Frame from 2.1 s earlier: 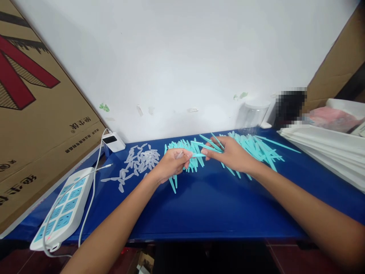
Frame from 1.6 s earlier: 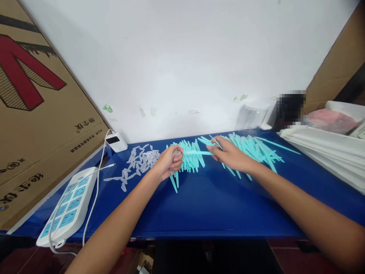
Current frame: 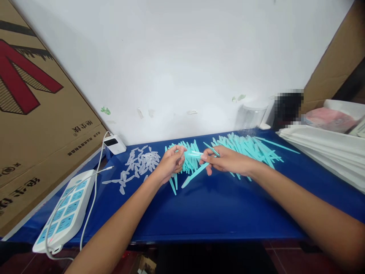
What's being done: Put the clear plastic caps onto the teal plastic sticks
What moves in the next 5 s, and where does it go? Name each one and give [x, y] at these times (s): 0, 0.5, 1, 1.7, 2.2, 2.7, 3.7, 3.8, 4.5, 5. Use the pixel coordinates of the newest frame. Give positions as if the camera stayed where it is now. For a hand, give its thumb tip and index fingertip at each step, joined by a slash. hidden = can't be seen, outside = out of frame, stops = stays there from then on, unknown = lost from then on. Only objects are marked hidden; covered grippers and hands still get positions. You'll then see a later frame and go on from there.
bunch of teal plastic sticks: [201, 159] [201, 159] [200, 156] [200, 158] [203, 156] [203, 157] [206, 163] stops
handful of clear plastic caps: [177, 151] [175, 150] [177, 152] [180, 156] hidden hidden [176, 156] [177, 156] [176, 157] [178, 160]
left hand: [187, 146]/[186, 151] [186, 145]/[181, 151] [186, 145]/[181, 157] [195, 155]/[189, 162] [179, 140]/[181, 154] [183, 146]/[188, 152] [190, 153]/[187, 165] [192, 155]/[190, 166] [192, 156]/[193, 167] [194, 160]/[193, 170]
right hand: [200, 160]/[203, 166] [200, 162]/[199, 167] [202, 158]/[206, 167] [198, 161]/[207, 160] [201, 156]/[208, 156] [201, 158]/[208, 157] [207, 165]/[214, 168] [207, 165]/[214, 168] [207, 165]/[215, 168] [206, 169]/[214, 170]

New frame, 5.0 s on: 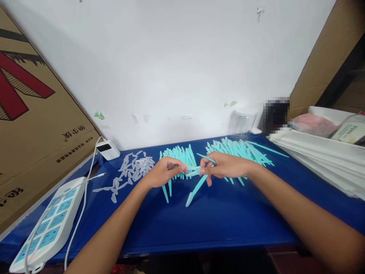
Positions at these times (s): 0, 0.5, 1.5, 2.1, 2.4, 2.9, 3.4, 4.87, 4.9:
bunch of teal plastic sticks: [199, 172] [197, 176] [196, 173] [196, 163] [198, 158] [194, 163] [194, 165] [190, 164] [190, 164]
handful of clear plastic caps: [172, 166] [177, 170] [176, 167] [172, 162] [171, 162] [172, 163] hidden hidden hidden
left hand: [188, 166]/[188, 176] [195, 172]/[189, 186] [192, 167]/[187, 174] [186, 160]/[183, 170] [184, 159]/[182, 170] [185, 160]/[183, 170] [191, 163]/[194, 162] [183, 156]/[180, 168] [183, 155]/[180, 168]
right hand: [200, 175]/[207, 176] [194, 182]/[209, 184] [194, 176]/[208, 179] [195, 166]/[205, 177] [197, 157]/[204, 168] [195, 166]/[198, 174] [190, 174]/[185, 168] [192, 161]/[200, 175] [192, 161]/[199, 175]

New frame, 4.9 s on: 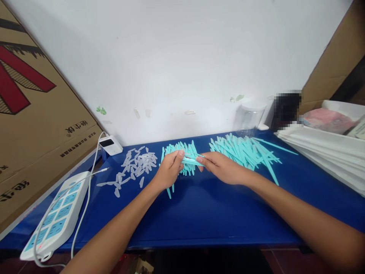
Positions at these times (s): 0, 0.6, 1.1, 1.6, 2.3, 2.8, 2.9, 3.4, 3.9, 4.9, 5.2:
teal plastic stick: hidden hidden hidden [188, 170] [200, 153] [198, 150] [196, 154] [195, 153] [194, 157] [194, 158] hidden
handful of clear plastic caps: hidden hidden hidden [170, 161] [180, 159] [176, 157] [177, 158] hidden hidden hidden hidden
left hand: [185, 152]/[182, 164] [171, 141]/[177, 147] [174, 142]/[181, 151] [165, 142]/[174, 150] [192, 153]/[193, 163] [186, 152]/[184, 163] [186, 153]/[183, 164] [187, 156]/[185, 166] [187, 158]/[186, 167] [191, 158]/[189, 168] [175, 142]/[179, 155]
right hand: [195, 157]/[201, 172] [223, 142]/[230, 153] [233, 135]/[237, 142] [180, 179]/[192, 183] [192, 156]/[194, 168] [200, 150]/[200, 162] [199, 153]/[204, 165] [200, 154]/[204, 160] [201, 158]/[204, 163] [198, 161]/[196, 159] [229, 142]/[230, 136]

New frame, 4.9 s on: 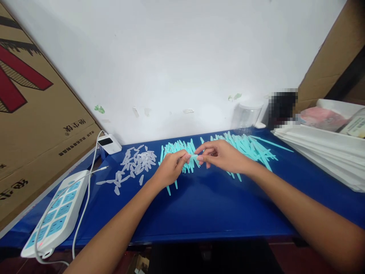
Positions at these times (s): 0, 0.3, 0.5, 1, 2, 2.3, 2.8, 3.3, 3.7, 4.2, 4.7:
teal plastic stick: [202, 142] [202, 142] [202, 142] [202, 142] hidden hidden [185, 142] hidden hidden hidden hidden
bunch of teal plastic sticks: hidden hidden hidden hidden hidden hidden hidden [195, 153] [197, 143] [186, 154] [186, 156]
left hand: [191, 155]/[189, 165] [176, 140]/[180, 153] [170, 137]/[174, 150] [171, 138]/[175, 151] [165, 136]/[171, 149] [167, 137]/[172, 150] [167, 137]/[172, 150] [169, 137]/[173, 150] [169, 141]/[172, 149] [168, 146]/[169, 151] [162, 144]/[164, 152]
right hand: [199, 158]/[196, 157] [229, 140]/[229, 134] [222, 141]/[223, 142] [203, 156]/[200, 149] [193, 159]/[199, 160] [197, 159]/[199, 161] [199, 149]/[202, 154] [194, 158]/[200, 159] [195, 148]/[196, 153] [187, 159]/[185, 166] [185, 161]/[188, 168]

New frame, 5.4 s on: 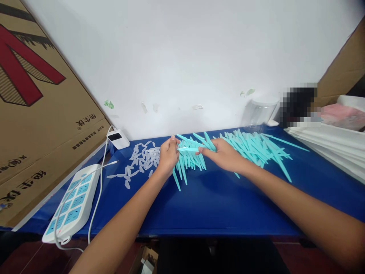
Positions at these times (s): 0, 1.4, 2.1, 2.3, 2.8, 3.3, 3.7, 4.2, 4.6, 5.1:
bunch of teal plastic sticks: [201, 145] [204, 145] [211, 144] [212, 143] [210, 144] [211, 145] [210, 145] [204, 148] [199, 160] [233, 124]
left hand: [177, 134]/[179, 143] [183, 143]/[182, 137] [189, 138]/[185, 142] [188, 139]/[185, 142] [187, 139]/[185, 142] [188, 139]/[186, 142] [189, 140]/[186, 142] [191, 142]/[189, 143] [197, 144]/[195, 145] [181, 138]/[183, 143]
right hand: [200, 149]/[198, 156] [204, 146]/[208, 153] [207, 145]/[225, 147] [206, 147]/[217, 152] [205, 146]/[211, 153] [205, 147]/[211, 153] [205, 147]/[211, 153] [201, 155]/[206, 157] [196, 168]/[199, 175] [229, 129]/[229, 136]

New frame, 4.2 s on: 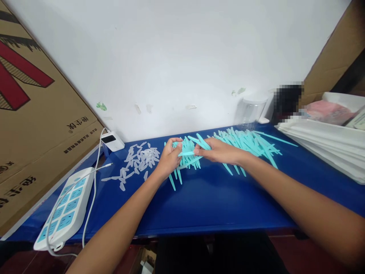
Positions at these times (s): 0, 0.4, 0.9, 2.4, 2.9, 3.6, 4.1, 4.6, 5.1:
bunch of teal plastic sticks: [197, 148] [192, 159] [225, 123] [230, 129] [231, 128] [203, 138] [186, 163] [202, 140] [198, 144]
handful of clear plastic caps: hidden hidden hidden hidden hidden [168, 156] [176, 156] [185, 152] [187, 156]
left hand: [185, 142]/[183, 142] [190, 144]/[189, 144] [175, 138]/[177, 143] [179, 143]/[181, 145] [180, 142]/[182, 146] [167, 141]/[173, 145] [178, 144]/[181, 148] [191, 143]/[189, 154] [194, 149]/[193, 155]
right hand: [194, 154]/[200, 156] [190, 167]/[193, 174] [221, 128]/[222, 134] [225, 132]/[230, 136] [229, 134]/[237, 146] [197, 145]/[200, 146] [187, 163]/[182, 161] [190, 146]/[191, 148] [190, 148]/[191, 148]

